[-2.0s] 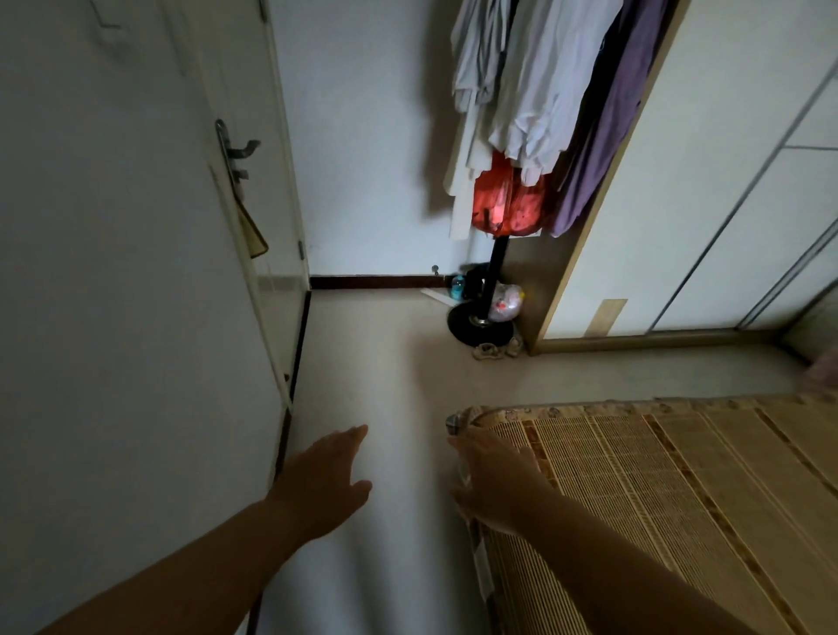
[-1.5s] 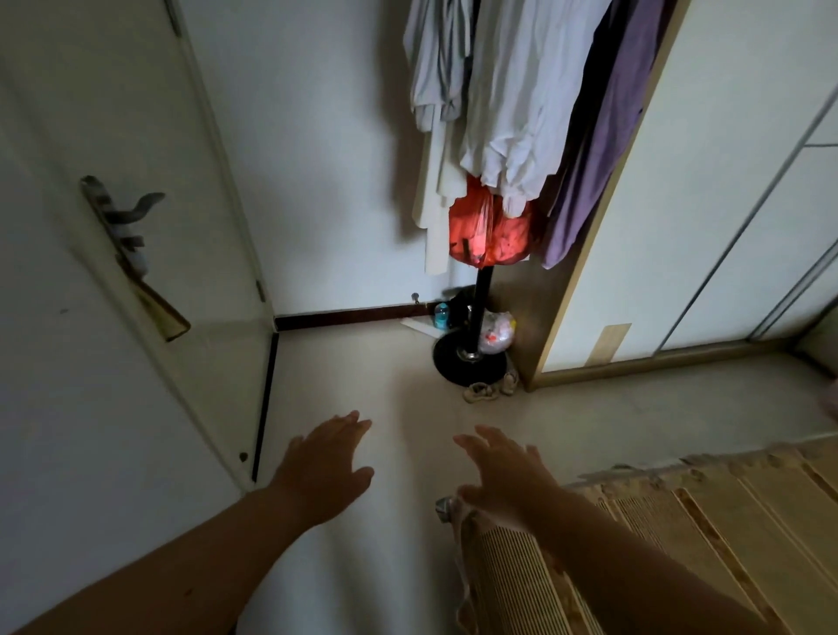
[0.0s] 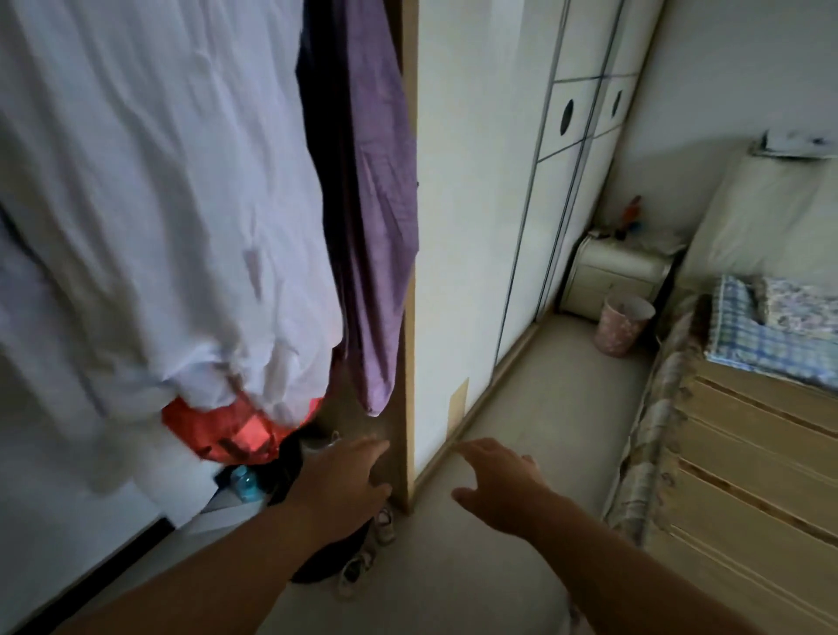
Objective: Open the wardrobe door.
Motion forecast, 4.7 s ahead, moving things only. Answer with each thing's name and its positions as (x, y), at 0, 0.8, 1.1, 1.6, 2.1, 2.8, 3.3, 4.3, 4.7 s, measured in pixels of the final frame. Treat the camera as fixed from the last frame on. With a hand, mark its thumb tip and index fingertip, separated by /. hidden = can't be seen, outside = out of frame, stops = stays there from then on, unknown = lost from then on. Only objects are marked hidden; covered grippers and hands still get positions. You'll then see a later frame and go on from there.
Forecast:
white sliding wardrobe door: (471, 196) (471, 196) (471, 196) (471, 196) (471, 196) outside outside outside outside
left hand: (395, 479)/(391, 431) (520, 275)/(519, 257) (526, 231)/(523, 218) (541, 200)/(536, 182) (525, 72)/(517, 41) outside outside outside outside
right hand: (451, 482)/(451, 433) (544, 276)/(541, 254) (538, 238)/(537, 217) (542, 180)/(534, 159) (537, 36)/outside outside outside outside outside

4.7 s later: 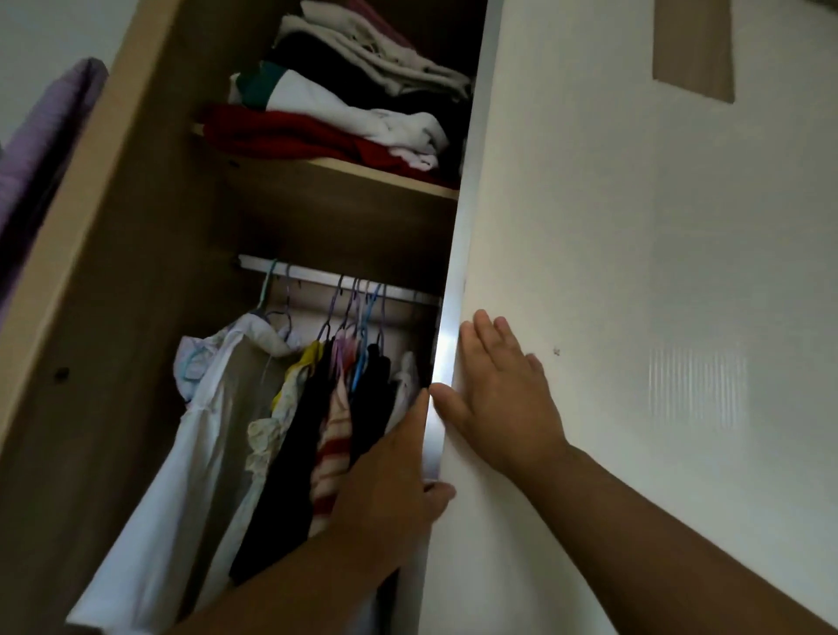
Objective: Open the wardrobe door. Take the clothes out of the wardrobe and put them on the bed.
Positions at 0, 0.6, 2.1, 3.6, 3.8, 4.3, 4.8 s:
white sliding wardrobe door: (655, 327) (763, 332) (772, 369) stops
white collared shirt on a purple hanger: (183, 484) (183, 484) (183, 484) (259, 438) (265, 427) (282, 437) outside
left hand: (466, 462)/(407, 383) (601, 490)/(556, 400) (452, 533)/(452, 435) (138, 307)/(172, 276) (139, 307)/(166, 291) (135, 317)/(154, 305) (383, 432)/(390, 404)
right hand: (426, 380)/(465, 312) (558, 393)/(589, 340) (478, 571)/(480, 475) (276, 336)/(277, 334) (288, 322)/(285, 318) (339, 303)/(339, 282) (597, 517)/(539, 491)

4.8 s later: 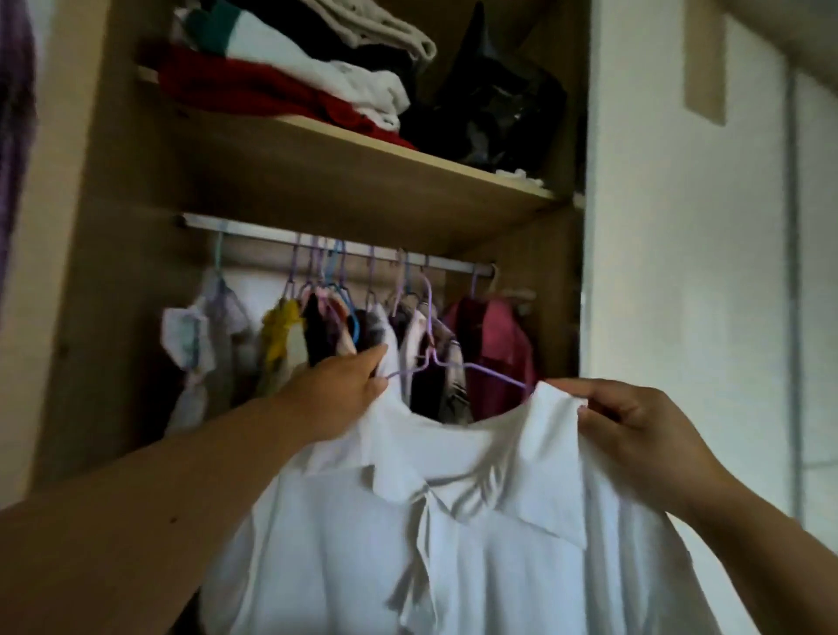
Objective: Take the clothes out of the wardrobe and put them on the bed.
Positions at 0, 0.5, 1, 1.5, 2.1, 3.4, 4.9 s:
white collared shirt on a purple hanger: (452, 550) outside outside hidden hidden hidden hidden
left hand: (387, 373)/(383, 351) (655, 592)/(640, 610) outside unknown
right hand: (565, 406)/(533, 394) outside unknown

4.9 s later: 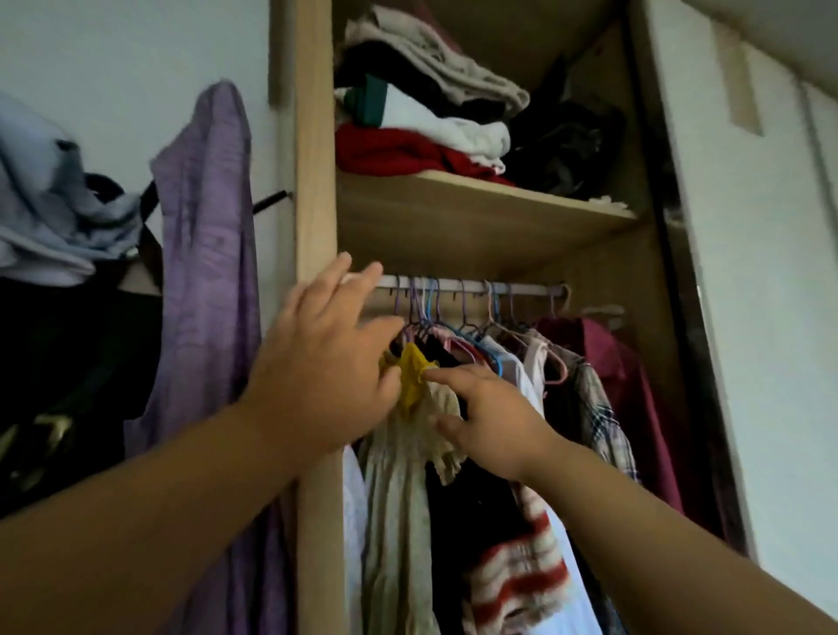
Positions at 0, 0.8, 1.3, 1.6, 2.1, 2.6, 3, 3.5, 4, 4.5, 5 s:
floral dress with purple bow on a teal hanger: (354, 524) (353, 418) (373, 405) (436, 424) (715, 608) outside hidden hidden hidden hidden hidden
left hand: (387, 376)/(390, 332) (367, 311)/(371, 270) (366, 313)/(368, 286) (368, 313)/(360, 295) (535, 413)/(515, 394) outside unknown
right hand: (429, 414)/(418, 362) (348, 354)/(347, 357) (392, 311)/(383, 321) (456, 318)/(455, 333) (763, 426)/(753, 441) outside unknown

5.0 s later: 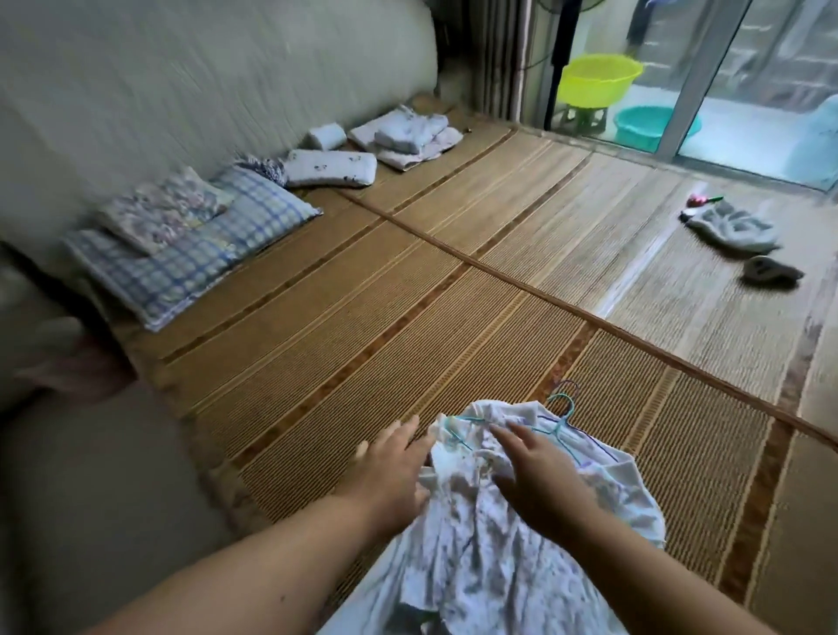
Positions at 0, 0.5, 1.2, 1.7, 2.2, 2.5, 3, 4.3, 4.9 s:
left hand: (434, 479)/(434, 421) outside unknown
right hand: (489, 471)/(486, 414) outside unknown

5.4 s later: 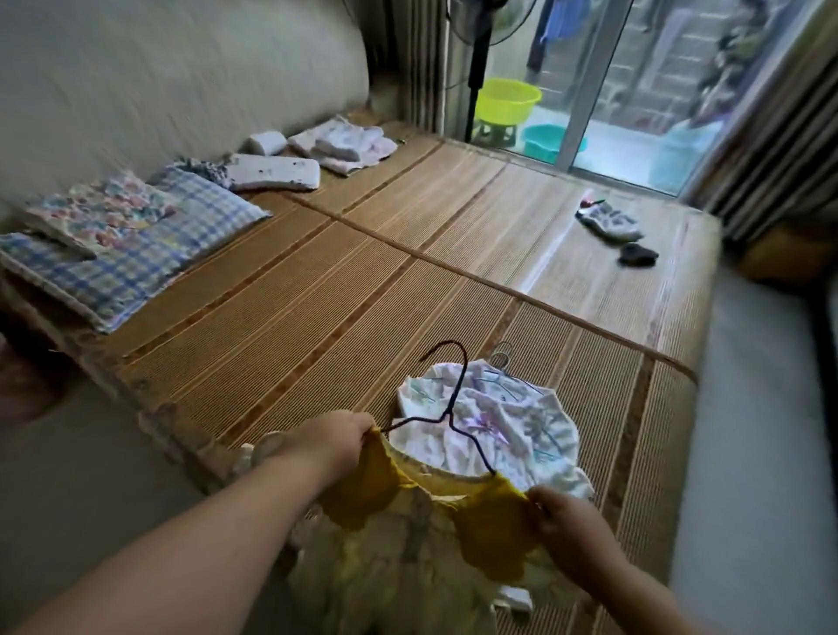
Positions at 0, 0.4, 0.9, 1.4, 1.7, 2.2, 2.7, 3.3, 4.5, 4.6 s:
pale dress with yellow collar on a purple hanger: (406, 556) (500, 410) (490, 420) (426, 369) (426, 369) hidden hidden hidden hidden hidden
left hand: (361, 424)/(371, 433) (460, 345)/(463, 354) (459, 407)/(457, 388) (342, 421)/(339, 376) (50, 461)/(26, 379) unknown
right hand: (527, 514)/(516, 514) (575, 418)/(555, 407) (532, 424)/(546, 408) (401, 397)/(382, 363) (131, 412)/(78, 374) unknown

